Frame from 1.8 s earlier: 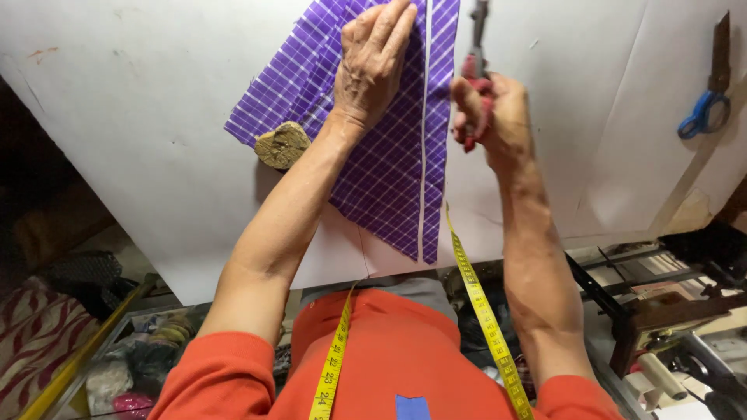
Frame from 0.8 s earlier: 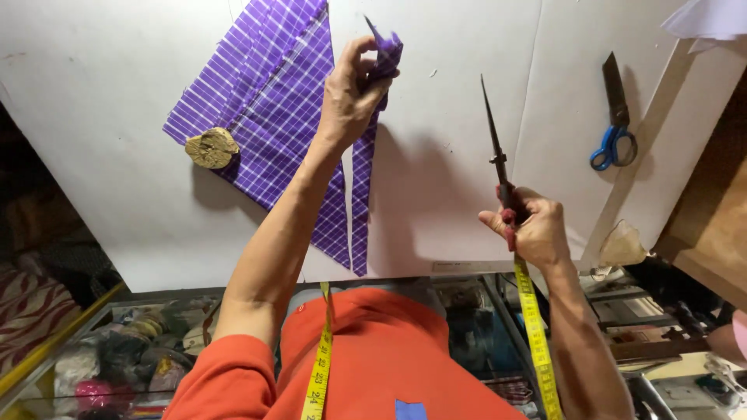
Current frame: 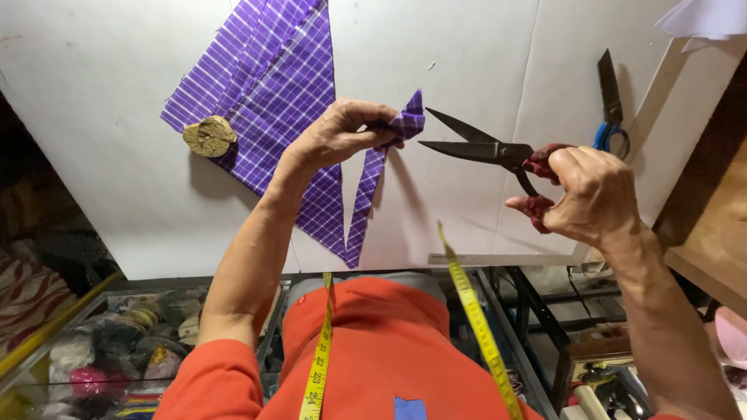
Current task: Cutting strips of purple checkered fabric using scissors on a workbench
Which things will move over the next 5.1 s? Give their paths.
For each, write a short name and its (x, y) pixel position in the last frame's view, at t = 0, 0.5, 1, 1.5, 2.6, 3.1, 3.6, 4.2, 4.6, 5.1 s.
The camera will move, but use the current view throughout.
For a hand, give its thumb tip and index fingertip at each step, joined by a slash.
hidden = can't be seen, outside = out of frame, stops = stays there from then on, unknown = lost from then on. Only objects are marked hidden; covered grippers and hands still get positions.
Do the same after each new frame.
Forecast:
red-handled scissors: (504, 154) (487, 159) (479, 161) (478, 159) (483, 177) (547, 301) (546, 256) (632, 198) (647, 310) outside
long purple checkered fabric strip: (377, 161) (371, 170) (371, 172) (374, 171) outside stops
long white ruler: hidden hidden hidden hidden hidden hidden (642, 184) (659, 163) outside outside
left hand: (393, 136)/(408, 130) (392, 148)/(411, 141) (400, 150)/(407, 156) (402, 150)/(410, 154) unknown
right hand: (505, 201)/(547, 174) (498, 206)/(530, 173) (496, 209)/(517, 173) (498, 203)/(535, 192) (532, 182)/(539, 186) (552, 316)/(557, 312) (533, 287)/(546, 290) (611, 240)/(627, 223) (638, 366)/(645, 358) outside

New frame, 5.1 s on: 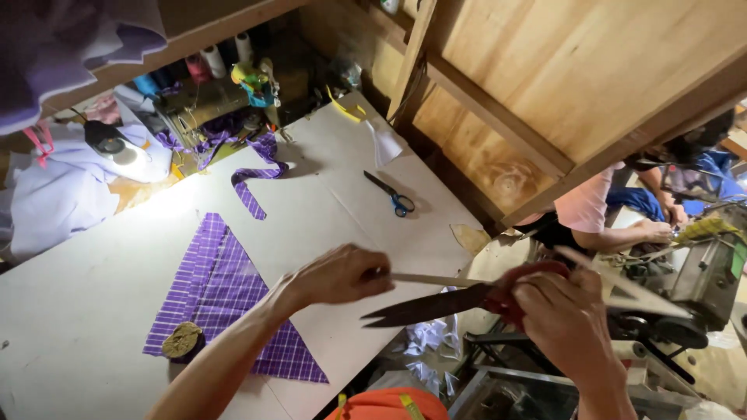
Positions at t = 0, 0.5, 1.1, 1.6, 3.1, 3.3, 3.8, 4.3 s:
red-handled scissors: (479, 297) (480, 301) (514, 242) (525, 255) (375, 360) (369, 376) (366, 392) (353, 397)
long white ruler: (449, 281) (375, 183) outside outside hidden hidden hidden hidden
left hand: (392, 283)/(380, 277) (345, 232)/(350, 249) (442, 49)/(431, 69) (450, 49)/(442, 58) (290, 388)/(293, 385) (296, 378)/(301, 376) (299, 369)/(306, 366) (301, 369)/(307, 365)
right hand: (516, 288)/(519, 297) (515, 267)/(538, 298) (536, 267)/(538, 251) (535, 277)/(541, 259) (376, 390)/(386, 392) (375, 413)/(385, 413) outside outside

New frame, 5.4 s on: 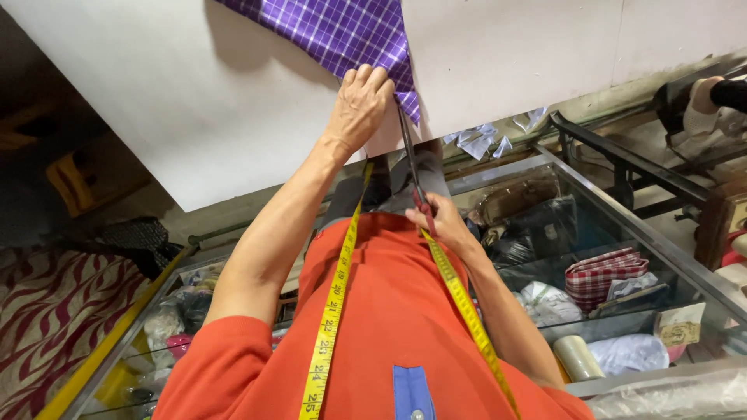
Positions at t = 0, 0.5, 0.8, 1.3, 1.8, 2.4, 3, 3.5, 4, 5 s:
red-handled scissors: (416, 175) (412, 170) (413, 168) (414, 166) (413, 160) (410, 145) (405, 131) (405, 125) (400, 106) (450, 117)
left hand: (377, 86)/(382, 97) (358, 78)/(352, 47) (375, 82)/(358, 46) (383, 85)/(361, 48) (385, 86)/(363, 48) (383, 86)/(364, 48) (384, 87)/(360, 44) stops
right hand: (407, 211)/(426, 215) (401, 201)/(418, 203) (402, 199)/(424, 203) (404, 198)/(424, 202) (400, 191)/(418, 196) (396, 179)/(418, 187) (389, 164)/(409, 174) (388, 151)/(408, 163) (382, 132)/(402, 142) (445, 165)/(464, 165)

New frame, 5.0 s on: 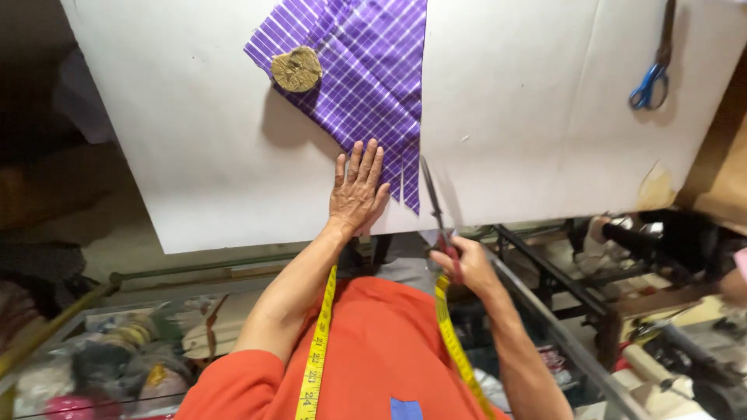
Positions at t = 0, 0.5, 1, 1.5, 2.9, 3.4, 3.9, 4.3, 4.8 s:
red-handled scissors: (439, 219) (520, 10) outside outside outside outside outside outside outside
left hand: (390, 182)/(382, 149) (399, 144)/(382, 123) (405, 137)/(380, 109) (404, 138)/(379, 113) (405, 142)/(383, 112) stops
right hand: (430, 256)/(445, 259) (532, 55)/(560, 27) outside outside outside outside outside outside outside

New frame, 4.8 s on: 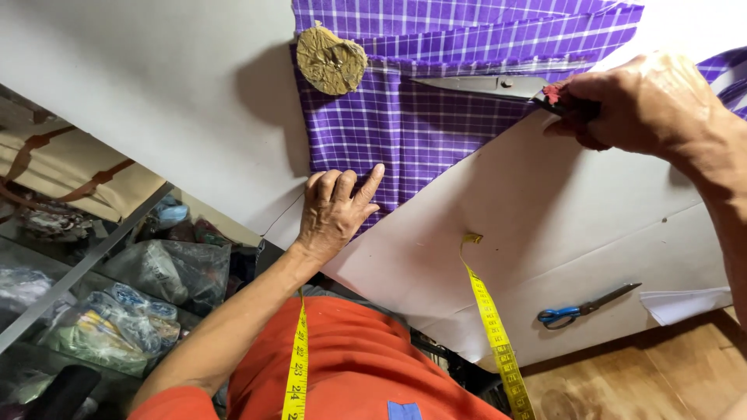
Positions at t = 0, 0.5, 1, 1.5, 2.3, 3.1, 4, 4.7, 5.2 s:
red-handled scissors: (509, 85) (485, 79) (475, 84) (434, 141) (473, 25) (427, 225) (514, 208) (555, 193) (488, 221)
large purple checkered fabric piece: (420, 99) (420, 99) (420, 99) (416, 96) (404, 111) (414, 108) stops
short purple checkered fabric strip: hidden hidden hidden (493, 57) (442, 37) (594, 181) stops
left hand: (378, 206)/(381, 170) (377, 205)/(383, 168) (378, 204)/(384, 167) (377, 200)/(383, 169) (377, 199)/(380, 167) (378, 204)/(383, 170) (378, 204)/(383, 170) (377, 205)/(382, 171) (456, 130)/(469, 108)
right hand: (560, 132)/(571, 106) (532, 118)/(539, 95) (518, 124)/(519, 97) (433, 194)/(455, 197) (478, 50)/(501, 53) (431, 268)/(442, 270) (472, 238)/(479, 252) (505, 218)/(511, 234) (450, 246)/(457, 263)

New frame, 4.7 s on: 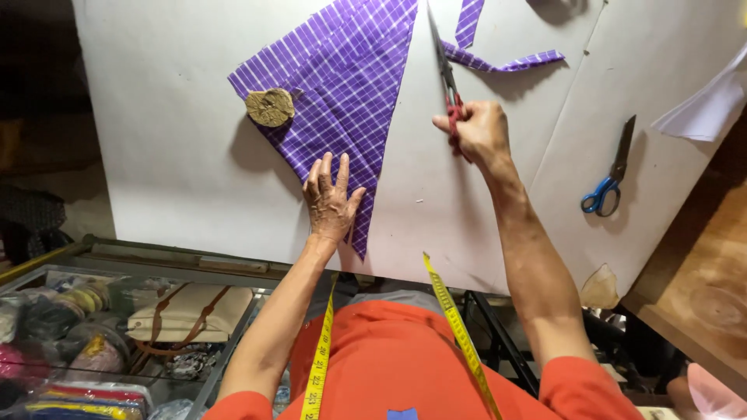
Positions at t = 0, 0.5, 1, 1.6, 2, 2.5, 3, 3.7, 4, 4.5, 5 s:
red-handled scissors: (448, 82) (433, 138) (436, 154) (437, 143) (425, 138) (415, 146) (424, 145) (415, 157) (395, 160) (372, 157) (366, 267)
large purple checkered fabric piece: (338, 105) (338, 105) (336, 110) (339, 106) (335, 105) (336, 102) (338, 101) (345, 98) (344, 100) (320, 132) (320, 132)
left hand: (363, 187)/(345, 157) (368, 97)/(362, 77) (380, 45)/(381, 48) (387, 43)/(384, 42) (388, 39)/(380, 41) (386, 42)/(382, 43) (384, 40)/(382, 39) (390, 45)/(385, 40) (391, 50)/(383, 43) unknown
right hand: (434, 123)/(448, 132) (420, 173)/(436, 184) (422, 191)/(443, 201) (423, 180)/(446, 191) (412, 178)/(435, 188) (405, 186)/(425, 193) (412, 185)/(433, 195) (405, 197)/(423, 204) (385, 201)/(406, 209) (352, 186)/(364, 197) (341, 300)/(350, 299)

